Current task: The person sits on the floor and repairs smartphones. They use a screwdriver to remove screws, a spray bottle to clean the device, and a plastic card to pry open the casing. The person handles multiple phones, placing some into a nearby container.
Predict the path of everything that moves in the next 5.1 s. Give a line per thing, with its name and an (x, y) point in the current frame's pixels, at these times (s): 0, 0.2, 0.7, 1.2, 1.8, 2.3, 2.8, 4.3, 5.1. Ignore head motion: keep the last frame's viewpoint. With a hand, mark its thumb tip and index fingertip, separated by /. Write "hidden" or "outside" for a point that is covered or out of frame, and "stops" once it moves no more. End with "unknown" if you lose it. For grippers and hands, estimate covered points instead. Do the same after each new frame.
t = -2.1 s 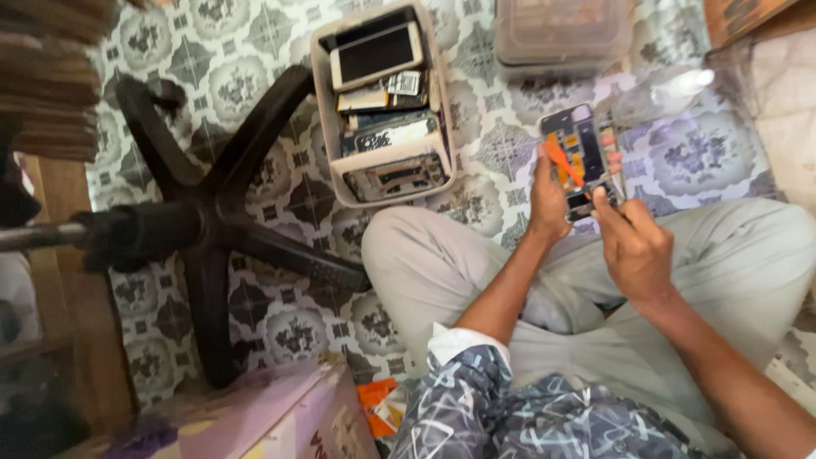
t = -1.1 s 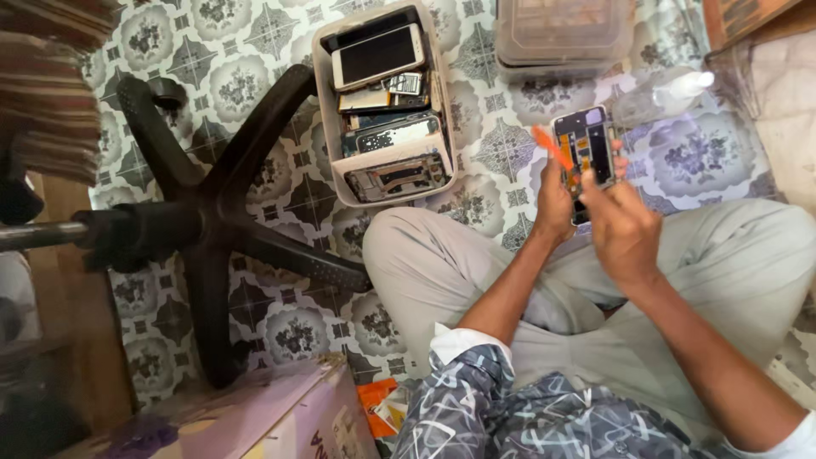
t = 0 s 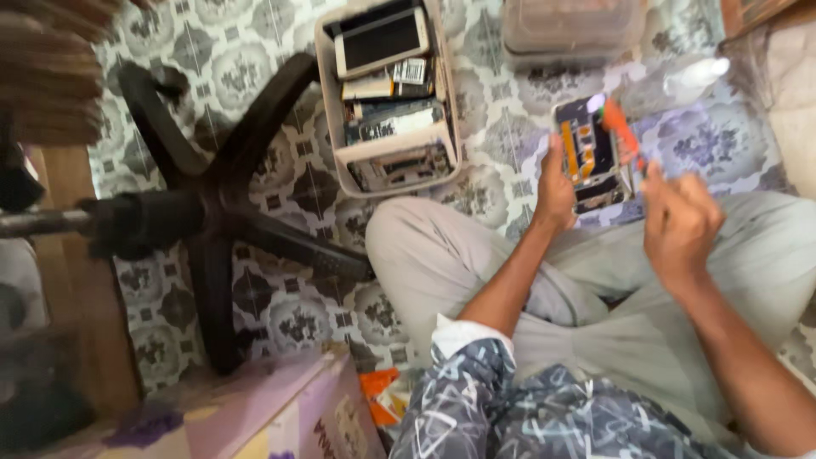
opened smartphone with orange flex cables: (589, 153) (580, 147) (560, 138) (550, 144) (562, 144) (560, 147) (577, 155) (555, 143) (567, 148)
orange and black toothbrush: (636, 154) (627, 203) (603, 216) (614, 209) (583, 219) (567, 193) (564, 168) (596, 217) (587, 212)
left hand: (548, 137)/(584, 143) (540, 136)/(598, 125) (519, 131)/(567, 117) (508, 135)/(560, 115) (518, 133)/(566, 111) (517, 135)/(574, 115) (541, 143)/(598, 136) (511, 132)/(576, 117) (522, 138)/(583, 132)
right hand: (643, 191)/(646, 174) (638, 241)/(644, 221) (619, 248)/(623, 225) (618, 243)/(617, 226) (598, 247)/(600, 224) (592, 221)/(590, 198) (598, 189)/(598, 165) (617, 244)/(617, 224) (614, 222)/(606, 202)

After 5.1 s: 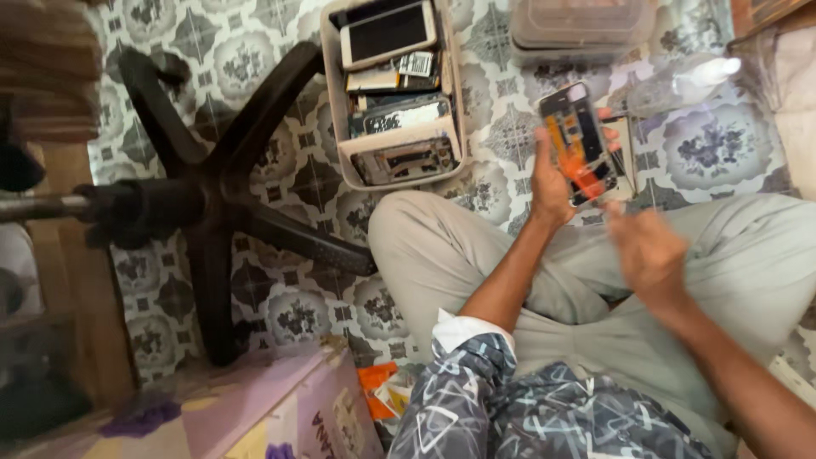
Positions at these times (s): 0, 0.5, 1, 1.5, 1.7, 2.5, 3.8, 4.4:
opened smartphone with orange flex cables: (576, 142) (520, 121) (527, 118) (542, 123) (564, 125) (589, 149) (573, 145) (595, 153)
orange and black toothbrush: (602, 201) (618, 173) (602, 198) stops
thin metal tweezers: (620, 158) (620, 158) (620, 158) (627, 146) (636, 160) (632, 109) (622, 166) (625, 120)
left hand: (531, 131)/(592, 124) (478, 118)/(524, 92) (483, 115)/(533, 88) (515, 111)/(557, 96) (525, 111)/(591, 105) (559, 126)/(614, 121) (539, 128)/(596, 116) (559, 134)/(612, 136)
right hand: (623, 216)/(615, 196) (628, 204)/(630, 186) (616, 162)/(631, 150) (635, 162)/(639, 158) (648, 175)/(647, 169) (650, 139)/(641, 128) (644, 177)/(639, 175) (645, 133)/(637, 129)

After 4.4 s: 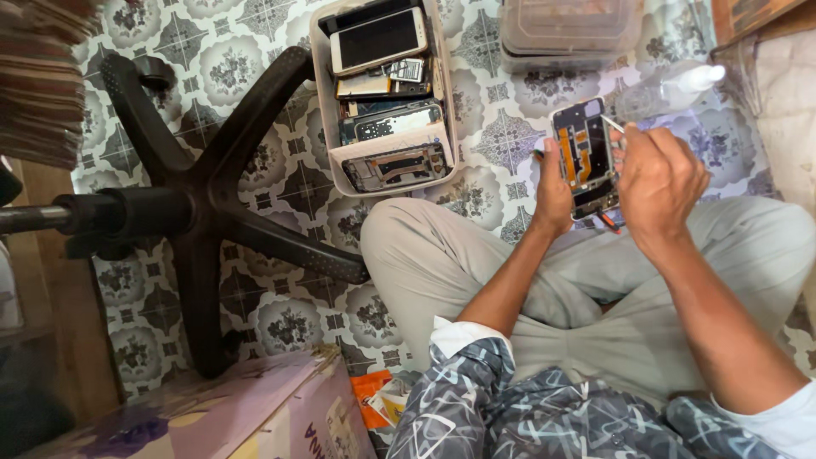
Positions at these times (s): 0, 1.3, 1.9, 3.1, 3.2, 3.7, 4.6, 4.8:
opened smartphone with orange flex cables: (585, 157) (576, 152) (576, 148) (560, 135) (557, 136) (556, 135) (568, 147) (589, 162)
thin metal tweezers: (618, 128) (574, 169) (575, 167) (598, 200) (589, 199) (639, 183) (612, 171) (622, 133)
left hand: (550, 138)/(602, 140) (543, 144)/(595, 140) (536, 138)/(591, 136) (513, 127)/(576, 120) (511, 127)/(571, 115) (505, 127)/(569, 113) (527, 135)/(596, 126) (548, 142)/(594, 135)
right hand: (634, 138)/(626, 134) (593, 162)/(588, 159) (599, 178)/(586, 163) (617, 206)/(612, 195) (611, 211)/(605, 199) (647, 187)/(646, 179) (630, 179)/(627, 166) (634, 157)/(632, 141)

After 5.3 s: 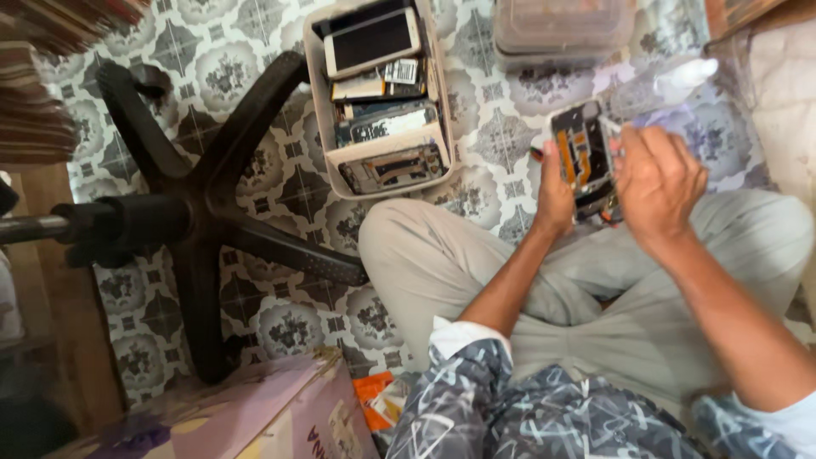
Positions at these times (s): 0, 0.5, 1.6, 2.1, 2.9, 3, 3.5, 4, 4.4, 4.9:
opened smartphone with orange flex cables: (583, 159) (586, 147) (582, 151) (581, 148) (571, 145) (569, 146) (576, 147) (592, 160) (594, 159) (579, 157)
thin metal tweezers: (615, 128) (567, 148) (592, 191) (599, 186) (632, 174) (633, 172) (614, 179) (638, 141) (637, 131) (620, 129)
left hand: (550, 144)/(601, 147) (551, 150)/(588, 146) (541, 140)/(607, 141) (544, 133)/(605, 145) (526, 127)/(603, 133) (524, 131)/(596, 130) (535, 135)/(605, 140) (559, 142)/(609, 146) (561, 139)/(612, 154) (544, 141)/(590, 138)
right hand: (634, 146)/(630, 135) (605, 151)/(598, 147) (612, 203)/(593, 182) (618, 201)/(599, 182) (641, 188)/(640, 181) (648, 185)/(645, 179) (630, 195)/(618, 184) (648, 156)/(639, 144) (631, 162)/(634, 143) (634, 146)/(631, 130)

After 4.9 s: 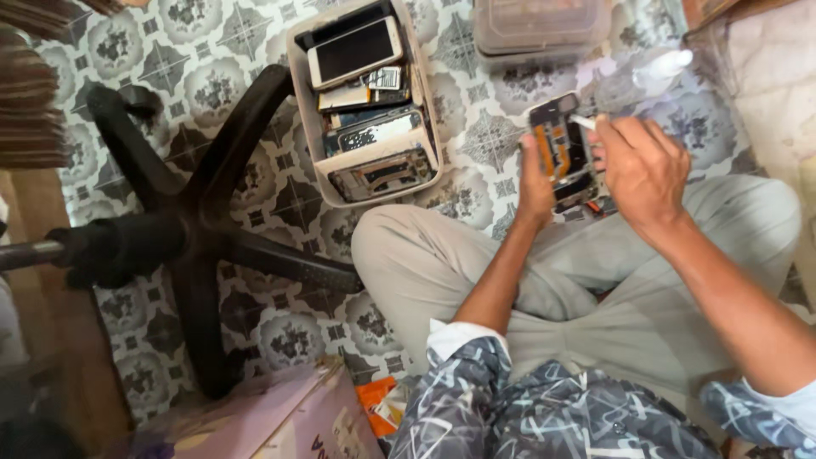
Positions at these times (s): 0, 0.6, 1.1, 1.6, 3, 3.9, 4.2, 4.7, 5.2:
opened smartphone with orange flex cables: (562, 150) (520, 129) (530, 127) (523, 126) (550, 137) (546, 134) (544, 137) (529, 132) (535, 128)
orange and black toothbrush: (588, 207) (588, 207) (577, 184) (616, 161) (550, 160) (545, 146) (542, 197) (570, 196) (555, 197)
thin metal tweezers: (588, 124) (628, 156) (645, 162) stops
left hand: (526, 137)/(572, 130) (474, 123)/(534, 104) (483, 119)/(545, 104) (479, 119)/(538, 106) (509, 128)/(565, 121) (506, 128)/(562, 131) (499, 127)/(560, 119) (484, 125)/(540, 103) (490, 123)/(549, 115)
right hand: (614, 137)/(609, 120) (638, 158)/(635, 156) (575, 200)/(592, 189) (636, 200)/(636, 186) (585, 176)/(577, 151) (589, 181)/(573, 152) (591, 204)/(579, 178) (612, 222)/(605, 197) (604, 220)/(595, 195)

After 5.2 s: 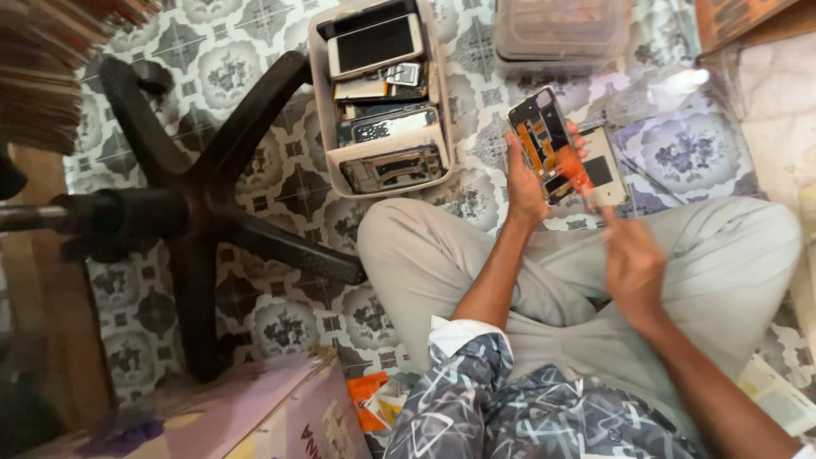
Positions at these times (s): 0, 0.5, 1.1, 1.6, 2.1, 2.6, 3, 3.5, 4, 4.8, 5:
opened smartphone with orange flex cables: (547, 144) (528, 142) (538, 146) (564, 157) (566, 160) (568, 161) (565, 164) (562, 159) (543, 151) (539, 155) (541, 158)
orange and black toothbrush: (593, 201) (572, 225) (600, 183) (589, 142) (596, 180) (598, 150) (578, 172) (574, 201) (575, 224) (590, 216) (605, 188)
left hand: (504, 137)/(561, 133) (480, 138)/(539, 124) (492, 140)/(552, 129) (515, 142)/(575, 125) (518, 143)/(583, 141) (532, 149)/(572, 142) (524, 147)/(585, 135) (499, 157)/(570, 133) (480, 156)/(550, 127) (494, 144)/(536, 116) (498, 148)/(542, 118)
right hand: (610, 237)/(602, 212) (607, 251)/(596, 225) (623, 217)/(621, 194) (620, 193)/(615, 168) (616, 208)/(614, 216) (615, 193)/(605, 168) (606, 195)/(597, 171) (600, 232)/(593, 201) (599, 254)/(593, 226) (621, 240)/(611, 219) (626, 214)/(622, 194)

